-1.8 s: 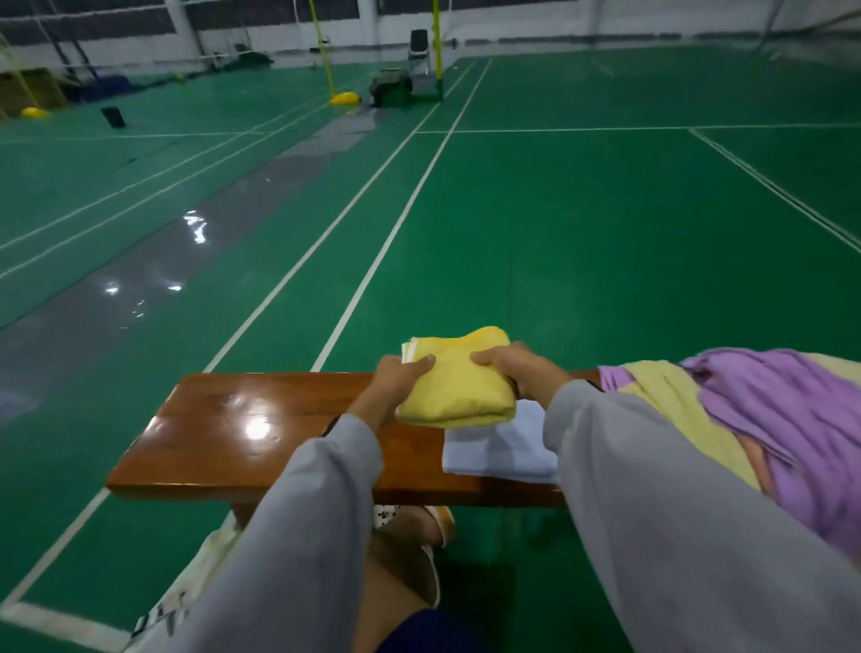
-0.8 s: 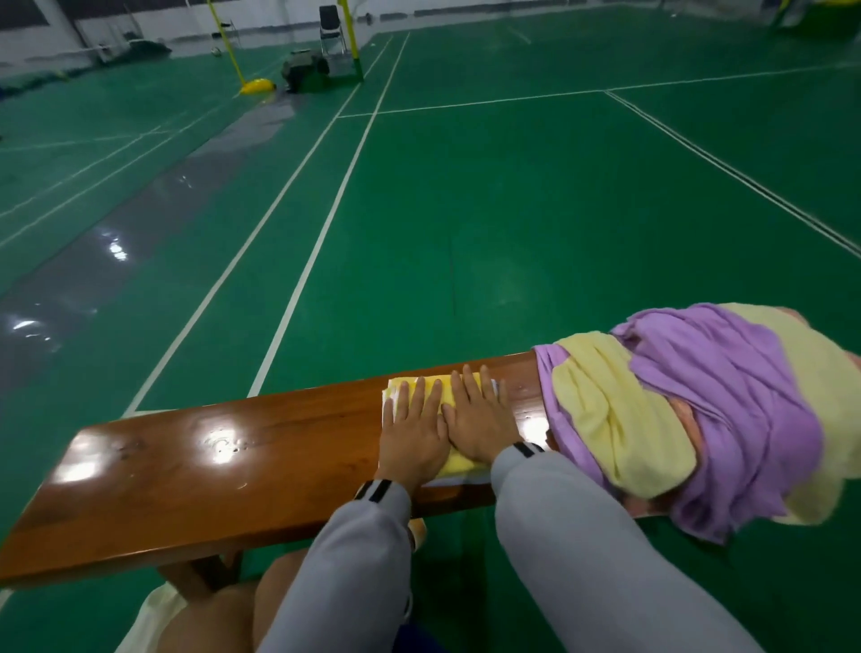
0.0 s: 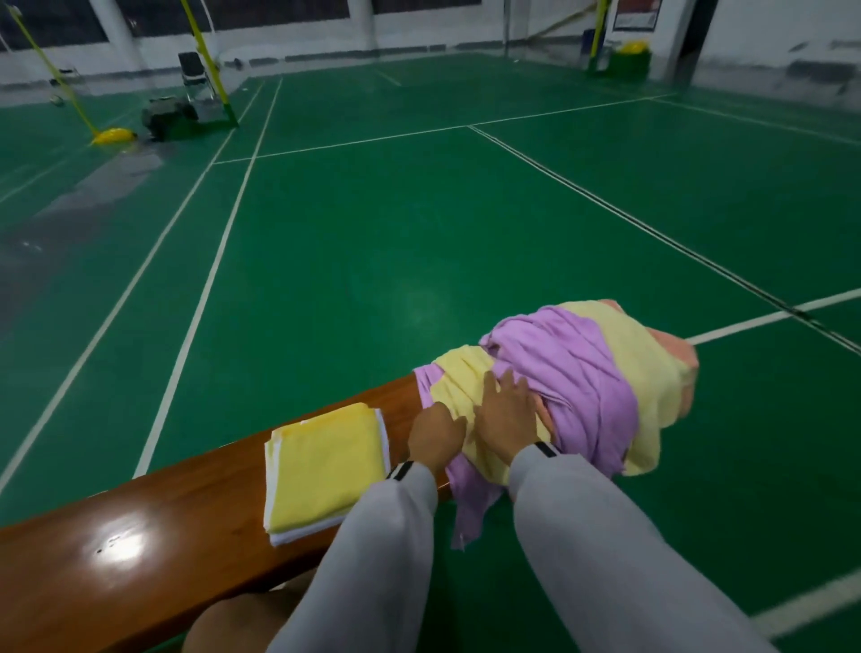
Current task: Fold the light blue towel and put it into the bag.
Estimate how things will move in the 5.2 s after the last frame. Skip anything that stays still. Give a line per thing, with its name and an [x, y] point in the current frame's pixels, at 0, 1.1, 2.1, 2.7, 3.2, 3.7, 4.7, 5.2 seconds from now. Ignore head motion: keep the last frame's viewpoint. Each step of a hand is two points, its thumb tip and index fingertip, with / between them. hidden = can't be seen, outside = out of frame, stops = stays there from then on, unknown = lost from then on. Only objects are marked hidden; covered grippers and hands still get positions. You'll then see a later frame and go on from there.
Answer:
pale yellow towel: [471, 397] [445, 384] [371, 394] [350, 414] [335, 426] [339, 372] [360, 316] [293, 321]
left hand: [465, 416]/[448, 424] [434, 283]/[472, 341] [334, 277]/[356, 303] [317, 296]/[336, 310] [332, 300]/[326, 306] [262, 294]/[265, 314] [319, 311]/[311, 312] [209, 231]/[213, 221]
right hand: [480, 405]/[494, 380] [437, 310]/[434, 337] [402, 273]/[362, 308] [375, 277]/[352, 311] [350, 327]/[344, 355] [399, 210]/[368, 249] [417, 171]/[395, 192] [408, 196]/[419, 210]

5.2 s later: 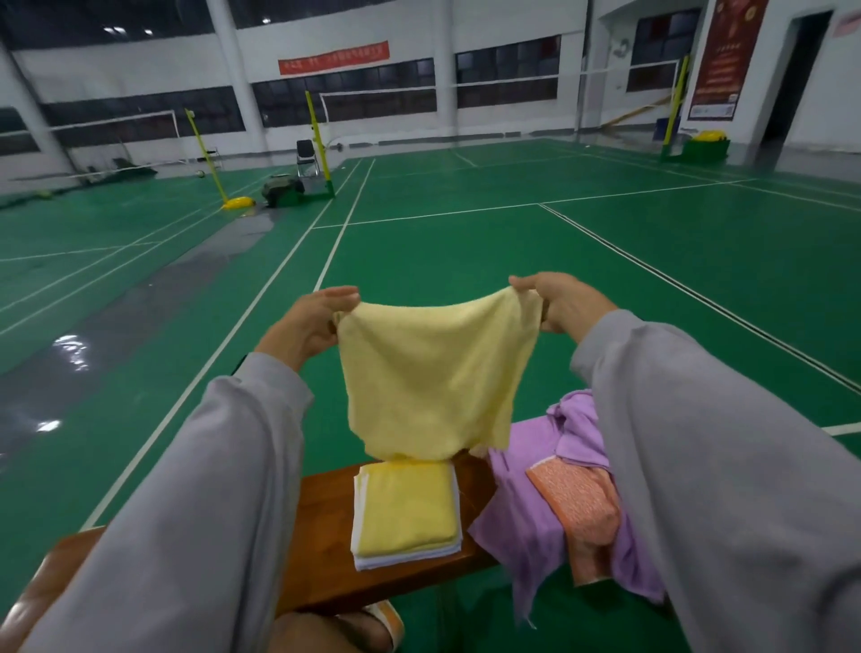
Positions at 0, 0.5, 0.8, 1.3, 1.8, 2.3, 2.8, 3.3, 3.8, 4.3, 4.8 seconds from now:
pale yellow towel: [433, 377] [422, 388] [431, 394] [435, 366] [453, 368] [448, 374] [449, 354] [443, 364] [437, 338] [470, 511] [469, 480]
left hand: [360, 303]/[361, 295] [335, 302]/[337, 306] [318, 334]/[326, 331] [310, 306]/[323, 312] [329, 298]/[339, 297] [338, 309]/[351, 304] [344, 291]/[349, 294] [342, 299]/[346, 298] [336, 293]/[339, 295] [376, 478]/[366, 492] [377, 419]/[370, 426]
right hand: [507, 287]/[515, 298] [502, 293]/[507, 290] [524, 313]/[522, 311] [540, 287]/[533, 286] [560, 314]/[557, 295] [549, 307]/[551, 303] [532, 270]/[533, 289] [534, 286]/[532, 293] [539, 283]/[537, 285] [556, 484]/[558, 484] [558, 442]/[552, 437]

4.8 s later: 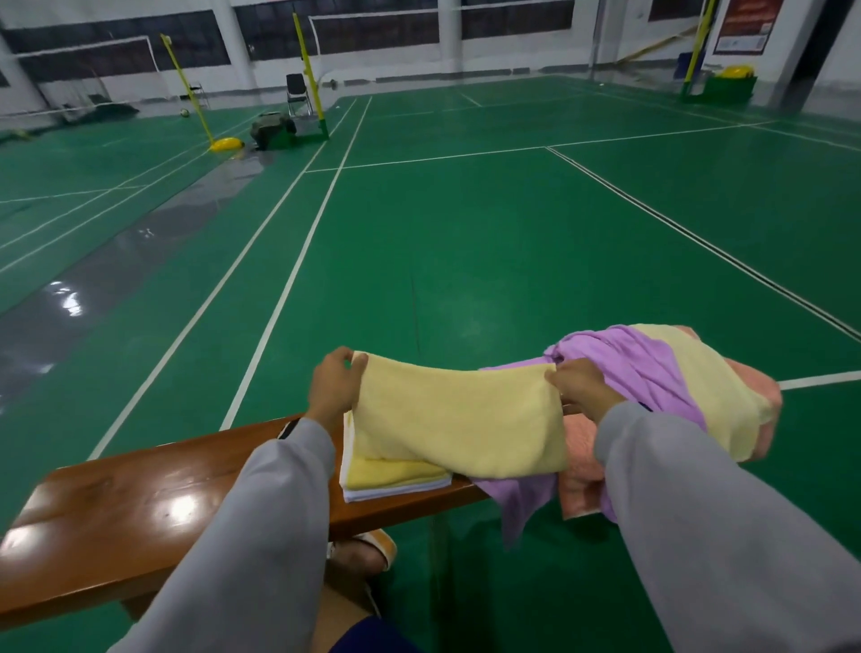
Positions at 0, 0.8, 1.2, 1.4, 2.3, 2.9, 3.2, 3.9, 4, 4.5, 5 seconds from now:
pale yellow towel: [460, 417] [459, 419] [459, 420] [460, 421] [393, 416] [403, 414] [381, 387] [360, 355] [362, 364] [388, 430] [389, 434]
left hand: [363, 355]/[356, 362] [408, 403]/[380, 406] [416, 403]/[378, 408] [417, 413]/[373, 415] [363, 398]/[359, 411] [391, 408]/[358, 405] [375, 369]/[360, 404] [333, 348]/[364, 358] [344, 362]/[363, 372] [356, 424]/[351, 407] [352, 432]/[349, 399]
right hand: [554, 380]/[548, 376] [503, 414]/[522, 416] [504, 400]/[533, 399] [499, 417]/[529, 417] [373, 383]/[391, 399] [419, 400]/[440, 398] [392, 367]/[404, 360] [373, 348]/[373, 326] [376, 357]/[378, 330] [431, 430]/[436, 429] [425, 414]/[431, 389]

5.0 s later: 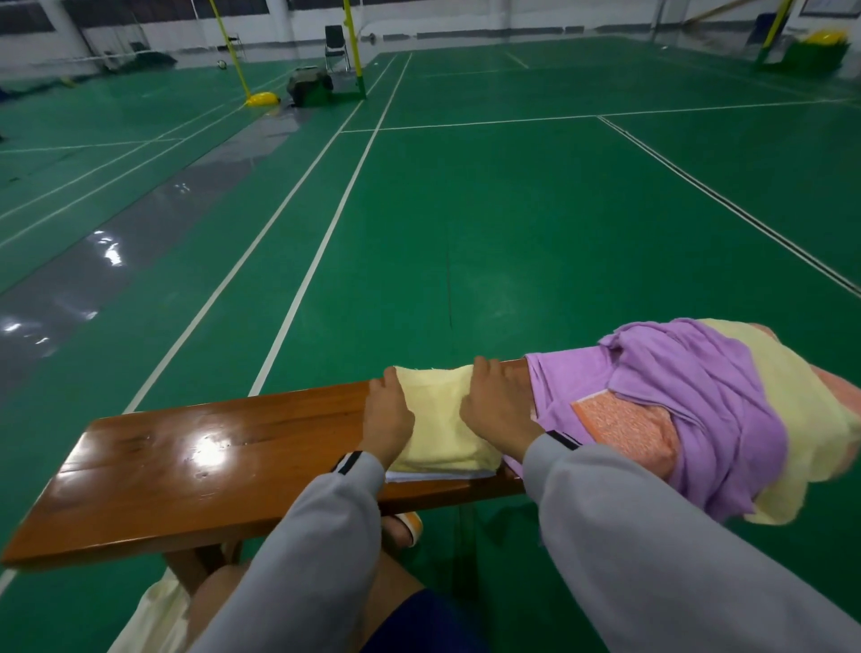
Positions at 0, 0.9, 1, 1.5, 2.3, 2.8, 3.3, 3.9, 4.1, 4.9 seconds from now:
purple towel with white tag: [557, 390] [557, 390] [557, 390] [599, 433] [640, 351] [572, 248] [560, 250] [553, 247] [554, 266] [550, 241]
left hand: [394, 410]/[392, 375] [466, 399]/[460, 375] [491, 400]/[491, 385] [559, 423]/[546, 421] [591, 249]/[595, 252] [456, 237]/[467, 217] [438, 243]/[445, 243] [446, 229]/[453, 208] [468, 210]/[484, 238] [428, 199]/[441, 194]
right hand: [473, 399]/[479, 372] [467, 398]/[470, 373] [497, 406]/[497, 385] [590, 439]/[588, 425] [578, 383]/[549, 400] [638, 171]/[612, 178] [608, 239]/[588, 238] [656, 185]/[625, 208] [597, 229]/[594, 244] [649, 175]/[632, 188]

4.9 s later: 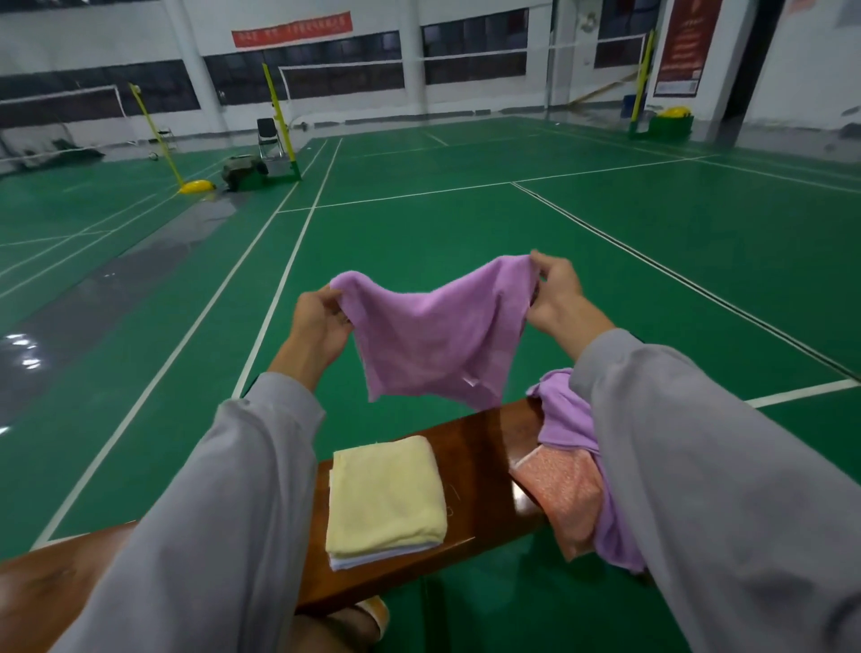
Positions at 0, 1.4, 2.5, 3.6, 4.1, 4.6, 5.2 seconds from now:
purple towel with white tag: [436, 334] [421, 363] [422, 366] [431, 346] [436, 353] [436, 354] [444, 362]
left hand: [345, 295]/[356, 289] [322, 320]/[326, 300] [292, 318]/[301, 329] [322, 290]/[321, 277] [325, 305]/[329, 285] [328, 300]/[330, 286] [324, 316]/[336, 323]
right hand: [522, 260]/[512, 271] [512, 310]/[508, 305] [520, 285]/[511, 278] [529, 252]/[522, 261] [545, 266]/[533, 264] [548, 269]/[538, 267] [536, 263]/[530, 276]

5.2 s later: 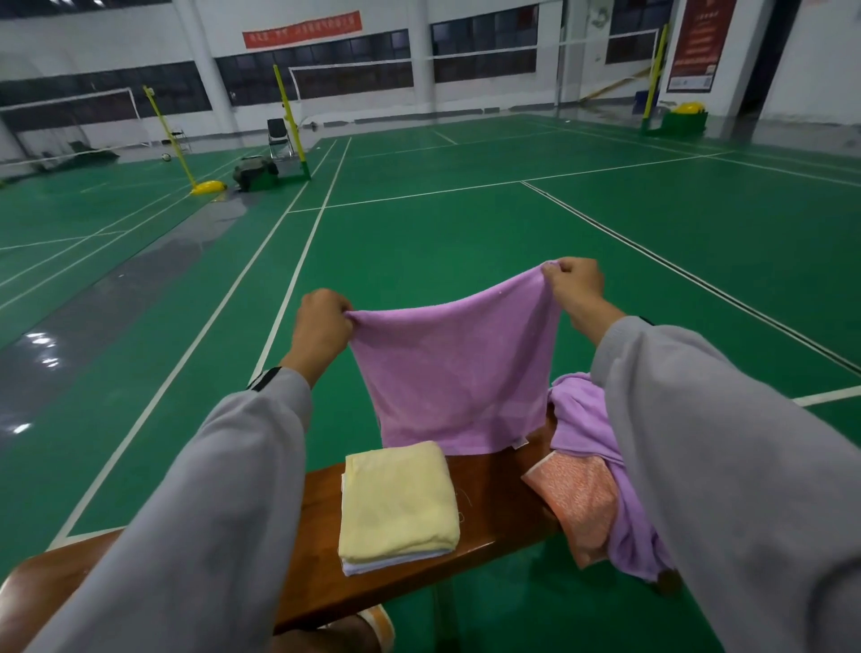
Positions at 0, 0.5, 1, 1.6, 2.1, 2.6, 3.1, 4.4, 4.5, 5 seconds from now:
purple towel with white tag: [457, 369] [485, 318] [538, 426] [533, 476] [522, 463] [518, 464] [481, 449] [397, 411] [393, 460] [398, 498]
left hand: [338, 322]/[350, 329] [383, 249]/[386, 248] [432, 403]/[439, 410] [428, 429]/[428, 437] [427, 420]/[418, 424] [454, 445]/[437, 446] [459, 419]/[448, 421] [381, 408]/[357, 391] [380, 465]/[357, 441] [372, 508]/[355, 472]
right hand: [550, 269]/[544, 282] [601, 216]/[592, 218] [643, 379]/[640, 376] [629, 422]/[635, 439] [585, 397]/[591, 416] [565, 447]/[566, 438] [494, 407]/[503, 394] [412, 421]/[420, 424] [414, 476]/[414, 483] [431, 528]/[435, 528]

